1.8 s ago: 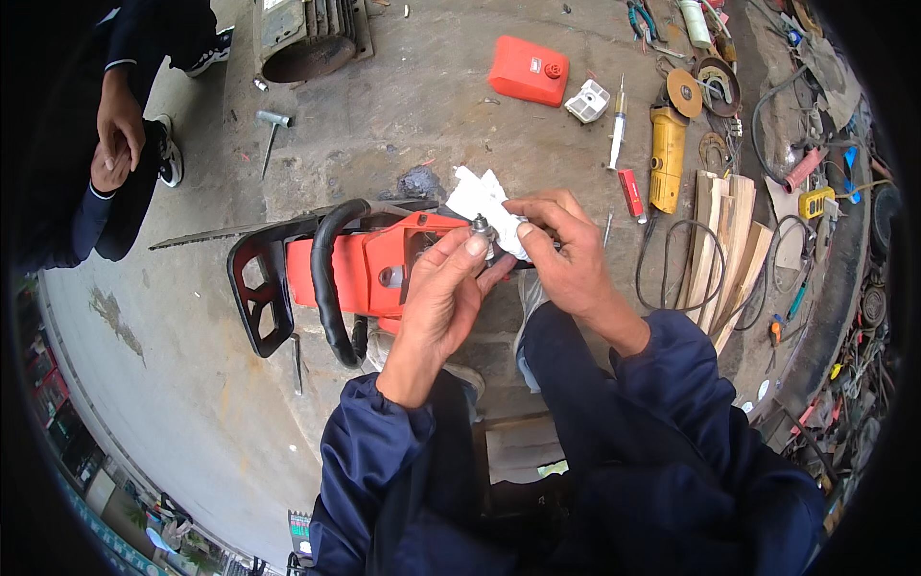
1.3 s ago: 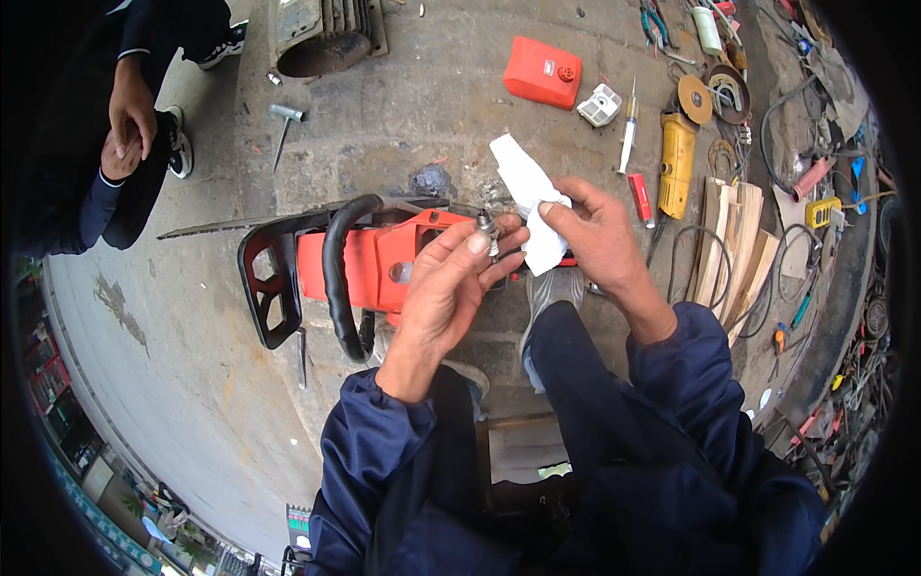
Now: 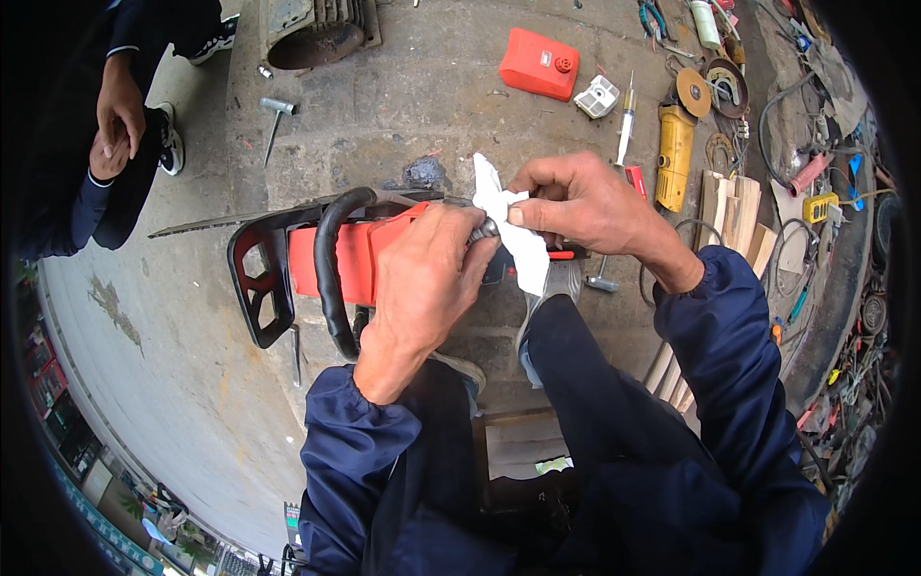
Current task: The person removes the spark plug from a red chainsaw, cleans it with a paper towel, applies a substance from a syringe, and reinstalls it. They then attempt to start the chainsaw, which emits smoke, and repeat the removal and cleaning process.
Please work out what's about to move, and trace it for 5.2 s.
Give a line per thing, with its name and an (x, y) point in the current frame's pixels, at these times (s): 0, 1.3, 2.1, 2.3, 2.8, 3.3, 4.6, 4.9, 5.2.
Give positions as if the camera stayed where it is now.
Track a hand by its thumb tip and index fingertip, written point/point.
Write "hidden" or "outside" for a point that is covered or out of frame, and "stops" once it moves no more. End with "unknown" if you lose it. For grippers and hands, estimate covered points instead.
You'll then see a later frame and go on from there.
spark plug: (484, 230) (475, 225) (458, 216) (462, 214) (470, 235) (468, 252) (458, 235) (455, 226) (464, 235)
white paper towel: (509, 228) (472, 193) (508, 185) (476, 181) (481, 222) (474, 219) (485, 252) (492, 197) (463, 209)
left hand: (483, 240)/(474, 221) (472, 227)/(474, 225) (443, 214)/(462, 216) (442, 214)/(466, 220) (456, 228)/(465, 241) (457, 238)/(469, 248) (462, 248)/(448, 231) (457, 236)/(451, 226) (455, 232)/(459, 231)
right hand: (516, 216)/(513, 203) (508, 212)/(496, 194) (524, 174)/(515, 156) (499, 195)/(482, 175) (495, 218)/(487, 200) (504, 241)/(492, 223) (483, 223)/(488, 216) (508, 197)/(503, 178) (500, 228)/(482, 203)

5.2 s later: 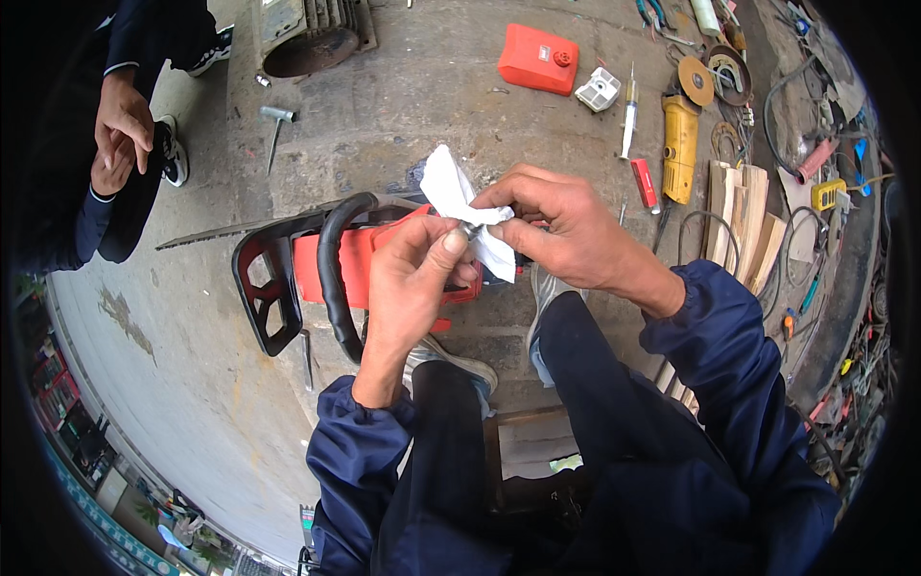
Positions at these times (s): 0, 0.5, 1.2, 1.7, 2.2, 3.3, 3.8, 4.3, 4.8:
spark plug: (468, 236) (470, 230) (472, 244) (477, 247) (473, 253) (473, 262) (468, 248) (462, 259) (426, 261)
white paper towel: (465, 210) (478, 209) (486, 258) (488, 259) (484, 268) (489, 242) (487, 237) (491, 266) (665, 200)
left hand: (458, 234)/(463, 232) (447, 221)/(468, 245) (452, 224)/(474, 248) (462, 236)/(470, 250) (457, 241)/(467, 260) (454, 243)/(470, 260) (446, 239)/(461, 252) (450, 252)/(451, 262) (402, 259)/(431, 251)
right hand: (503, 228)/(485, 204) (508, 209)/(491, 191) (499, 228)/(488, 226) (501, 237)/(496, 227) (494, 247)/(489, 228) (496, 248)/(494, 227) (507, 233)/(497, 217) (493, 252)/(495, 233) (657, 213)/(654, 203)

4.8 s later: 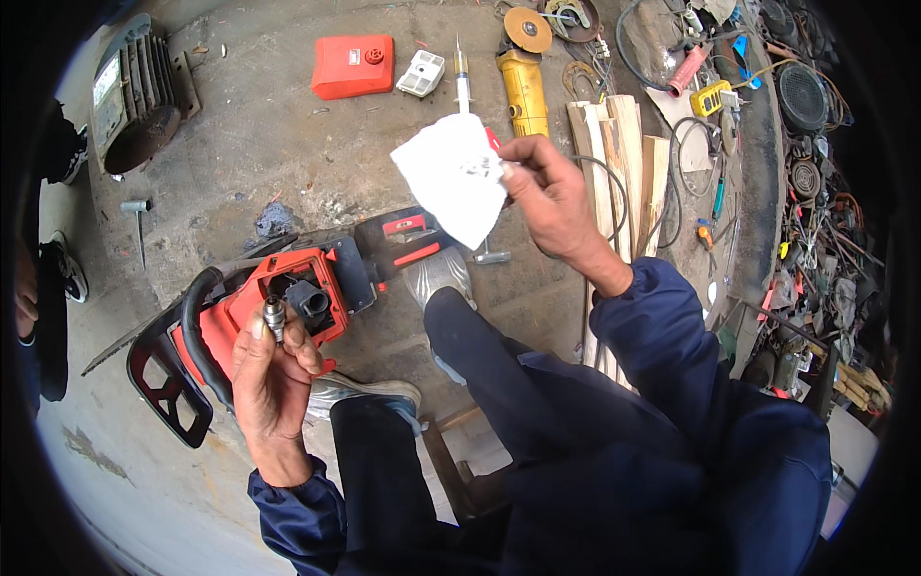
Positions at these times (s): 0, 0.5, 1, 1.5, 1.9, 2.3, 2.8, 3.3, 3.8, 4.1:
spark plug: (275, 317) (266, 332) (268, 337) (226, 390) (224, 388) (221, 388) (201, 389) (202, 389) (201, 391) (235, 307)
white paper towel: (453, 176) (559, 232) (527, 254) stops
plastic syringe: (462, 84) (462, 84) (462, 84) (463, 77) (500, 78) (524, 151) (443, 196) (414, 216) (452, 238) (418, 276)
left hand: (252, 324)/(277, 305) (247, 342)/(266, 322) (252, 354)/(266, 325) (218, 409)/(225, 373) (213, 409)/(222, 370) (213, 409)/(221, 375) (197, 411)/(204, 378) (197, 411)/(203, 375) (193, 413)/(199, 377) (221, 331)/(240, 299)
right hand: (502, 179)/(498, 169) (580, 235)/(577, 226) (535, 153)/(536, 147) (460, 101)/(487, 98) (509, 96)/(514, 103) (538, 177)/(544, 170) (485, 209)/(474, 190) (460, 232)/(450, 213) (506, 247)/(483, 229) (489, 266)/(457, 253)

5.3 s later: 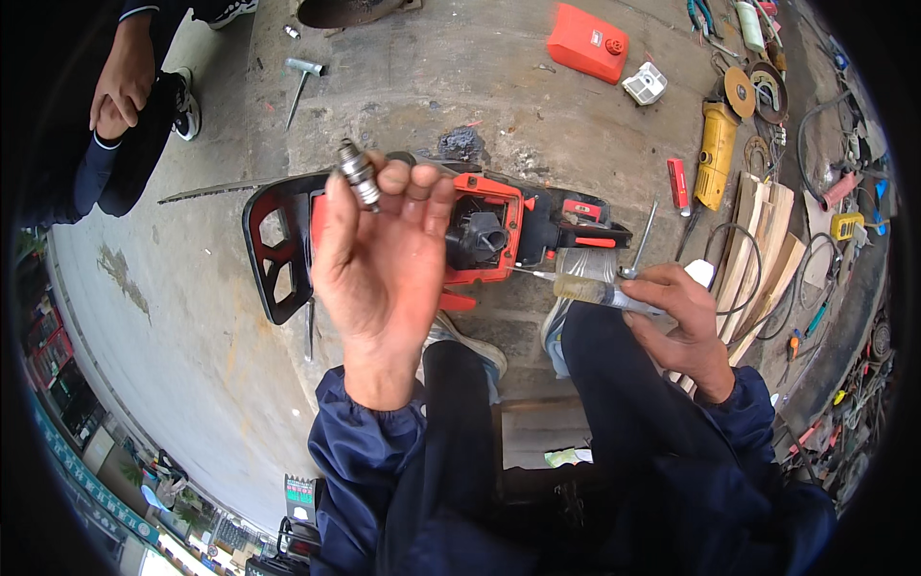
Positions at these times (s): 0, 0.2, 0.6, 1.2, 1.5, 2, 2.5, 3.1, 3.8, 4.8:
spark plug: (360, 176) (233, 277) (347, 271) (506, 311) (507, 319) (508, 322) (508, 322) (508, 321) (508, 321) (491, 325)
plastic syringe: (602, 292) (593, 275) (538, 252) (544, 246) (509, 250) (493, 249) (490, 247) (491, 246) (490, 247) (688, 146)
left hand: (314, 193)/(356, 165) (215, 305)/(235, 248) (352, 289)/(345, 260) (502, 326)/(495, 303) (503, 337)/(500, 310) (503, 340)/(499, 314) (503, 339)/(497, 317) (504, 340)/(496, 315) (502, 340)/(499, 313) (488, 338)/(487, 316)
right hand: (630, 316)/(627, 282) (619, 311)/(612, 268) (584, 279)/(568, 235) (593, 267)/(577, 231) (564, 261)/(545, 239) (549, 256)/(530, 240) (546, 255)/(527, 240) (545, 256)/(528, 238) (543, 257)/(529, 237) (677, 167)/(678, 169)

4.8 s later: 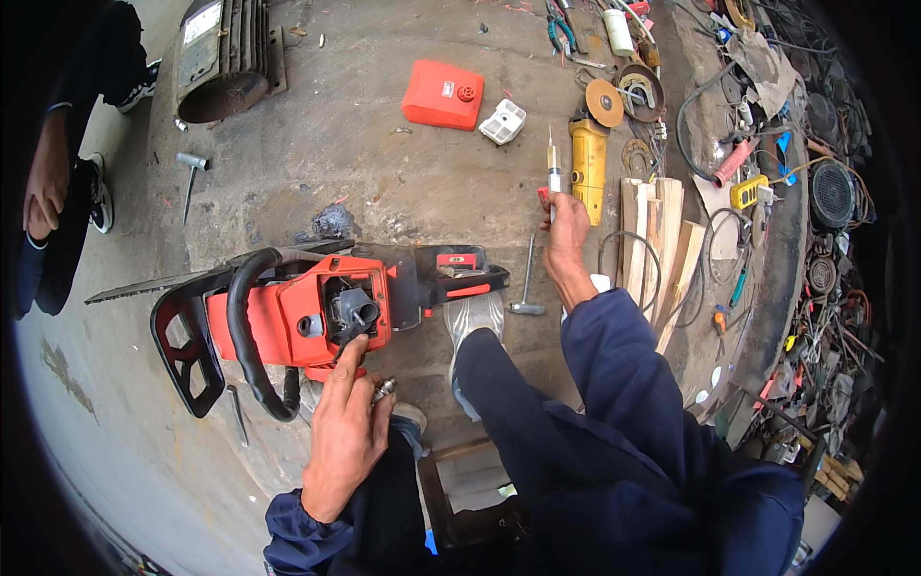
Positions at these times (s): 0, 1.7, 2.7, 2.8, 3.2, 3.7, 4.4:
spark plug: (384, 389) (384, 389) (391, 390) (378, 380) (330, 350) (351, 353) (352, 291)
plastic syringe: (554, 171) (535, 146) (525, 163) stops
left hand: (386, 401)/(377, 382) (387, 401)/(376, 382) (400, 399)/(386, 376) (375, 389)/(367, 367) (314, 359)/(330, 342) (345, 372)/(337, 351) (354, 351)/(344, 336)
right hand: (550, 193)/(553, 195) (517, 159)/(546, 163) (393, 320)/(385, 305) (400, 332)/(392, 317) (371, 370)/(364, 325) (357, 370)/(360, 344) (367, 294)/(360, 278)

